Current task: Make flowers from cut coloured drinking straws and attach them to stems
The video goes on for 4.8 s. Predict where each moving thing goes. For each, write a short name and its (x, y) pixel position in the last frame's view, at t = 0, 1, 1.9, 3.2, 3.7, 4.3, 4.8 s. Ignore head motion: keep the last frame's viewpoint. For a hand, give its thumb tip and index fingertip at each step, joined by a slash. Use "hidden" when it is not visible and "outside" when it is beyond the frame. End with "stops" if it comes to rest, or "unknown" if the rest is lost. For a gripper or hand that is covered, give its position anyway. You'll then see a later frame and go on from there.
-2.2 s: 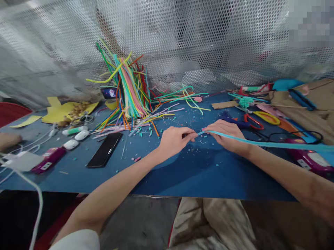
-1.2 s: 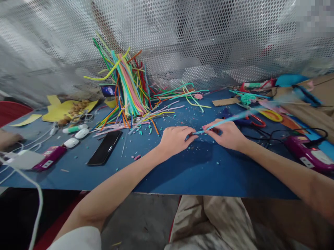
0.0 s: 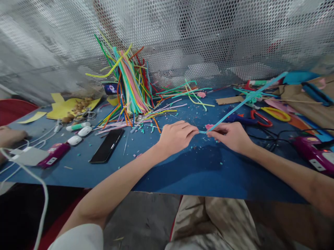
long light blue pipe cleaner: (243, 103) (242, 176) (216, 109) (216, 109) (220, 109) (260, 148) (224, 106)
left hand: (197, 133)/(196, 132) (197, 132)/(197, 135) (192, 135)/(195, 134) (191, 132)/(201, 131) (193, 132)/(195, 130) (196, 133)/(195, 138) (191, 130)/(199, 128)
right hand: (209, 134)/(208, 135) (213, 136)/(206, 135) (208, 137)/(211, 141) (210, 132)/(213, 137) (207, 136)/(209, 138) (213, 135)/(207, 135) (210, 129)/(213, 136)

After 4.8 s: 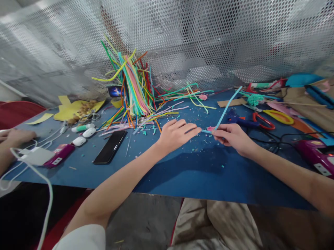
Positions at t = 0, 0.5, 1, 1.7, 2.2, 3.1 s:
long light blue pipe cleaner: (226, 109) (216, 119) (220, 117) (254, 108) (215, 101) (245, 98)
left hand: (193, 132)/(201, 130) (193, 136)/(202, 134) (197, 137)/(197, 135) (198, 132)/(198, 138) (194, 130)/(195, 130) (195, 132)/(200, 128)
right hand: (211, 132)/(215, 138) (214, 136)/(220, 141) (212, 134)/(215, 140) (215, 130)/(210, 132) (216, 127)/(210, 131) (212, 132)/(210, 132)

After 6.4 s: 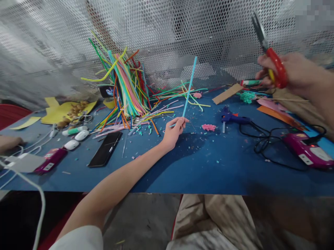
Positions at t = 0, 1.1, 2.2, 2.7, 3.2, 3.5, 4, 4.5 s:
long light blue pipe cleaner: (189, 89) (232, 101) (194, 97) (196, 71) (212, 85) (219, 86) (202, 115) (202, 115)
thin wire stem with blue wrapped tip: (175, 126) (196, 130) (175, 115) (179, 116) (187, 123) (189, 124) (189, 124) (194, 125)
red and yellow handled scissors: (270, 56) (236, 109) (220, 117) (208, 134) (208, 137) (209, 137) (209, 134) (234, 96)
left hand: (185, 118)/(188, 123) (203, 146)/(205, 154) (179, 117)/(178, 115) (178, 119)/(175, 117) (184, 126)/(182, 124) (186, 126)/(183, 125) (187, 126)/(184, 124) (190, 129)/(194, 125)
right hand: (259, 60)/(261, 73) (212, 117)/(216, 119) (213, 120)/(214, 126) (202, 143)/(211, 140) (201, 143)/(204, 143) (201, 146)/(206, 145) (201, 143)/(209, 143) (229, 105)/(233, 106)

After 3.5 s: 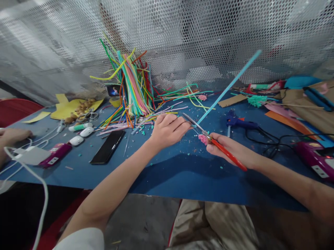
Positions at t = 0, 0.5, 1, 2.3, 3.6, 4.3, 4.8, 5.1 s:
long light blue pipe cleaner: (229, 87) (208, 118) stops
thin wire stem with blue wrapped tip: (193, 126) (194, 126) (198, 127) (204, 134) (204, 134) (205, 133) (207, 132) (208, 132)
red and yellow handled scissors: (214, 141) (214, 138) (242, 100) (260, 118) stops
left hand: (190, 128)/(187, 127) (191, 128)/(189, 126) (194, 131)/(199, 128) (200, 136)/(202, 133) (202, 136)/(203, 135) (202, 135)/(203, 133) stops
right hand: (205, 149)/(210, 149) (205, 147)/(214, 147) (235, 109)/(240, 110) (210, 141)/(204, 138) (210, 133)/(209, 133) (210, 133)/(209, 131) (215, 132)/(217, 131) (215, 135)/(216, 132)

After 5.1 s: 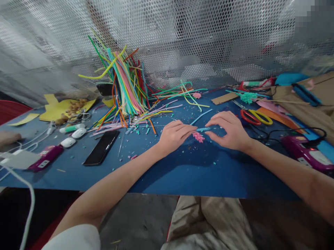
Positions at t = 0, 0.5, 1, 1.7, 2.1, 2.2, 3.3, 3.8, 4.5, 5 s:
thin wire stem with blue wrapped tip: (201, 130) (199, 129) (200, 129) (200, 127) (201, 128) (201, 129) (201, 132) (200, 133) (220, 103) (211, 106)
left hand: (194, 133)/(196, 130) (194, 132)/(195, 130) (194, 132)/(196, 128) (192, 131)/(193, 130) (195, 132)/(197, 129) (195, 133)/(198, 130) (196, 135)/(200, 133) (197, 136)/(199, 135) (183, 119)/(180, 114) (185, 126)/(182, 126)
right hand: (208, 132)/(209, 129) (206, 132)/(209, 132) (208, 130)/(211, 130) (205, 132)/(205, 124) (208, 129)/(206, 129) (208, 129)/(207, 129) (204, 134)/(204, 133) (204, 134)/(204, 134) (224, 109)/(224, 110) (218, 113)/(218, 114)

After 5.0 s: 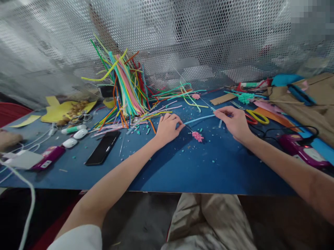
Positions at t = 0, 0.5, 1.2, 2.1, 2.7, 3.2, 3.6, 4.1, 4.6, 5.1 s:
long light blue pipe cleaner: (198, 119) (185, 91) (201, 119) (196, 125) (191, 122) (191, 131) (187, 128) (189, 128) (185, 124) (178, 119)
thin wire stem with blue wrapped tip: (209, 106) (219, 108) (224, 105) (213, 113) (213, 112) (203, 127) (199, 124) (200, 126) (206, 120) (235, 104)
left hand: (185, 126)/(181, 126) (174, 113)/(175, 117) (188, 125)/(185, 128) (198, 133)/(196, 122) (188, 124)/(189, 122) (196, 132)/(196, 130) (191, 128)/(192, 128) (192, 129)/(195, 126) (187, 124)/(190, 124) (182, 120)/(182, 119)
right hand: (216, 113)/(216, 114) (214, 114)/(214, 117) (219, 111)/(218, 112) (205, 123)/(204, 122) (209, 120)/(209, 119) (201, 131)/(200, 130) (207, 124)/(205, 123) (206, 127)/(205, 126) (214, 118)/(213, 118) (238, 96)/(237, 98)

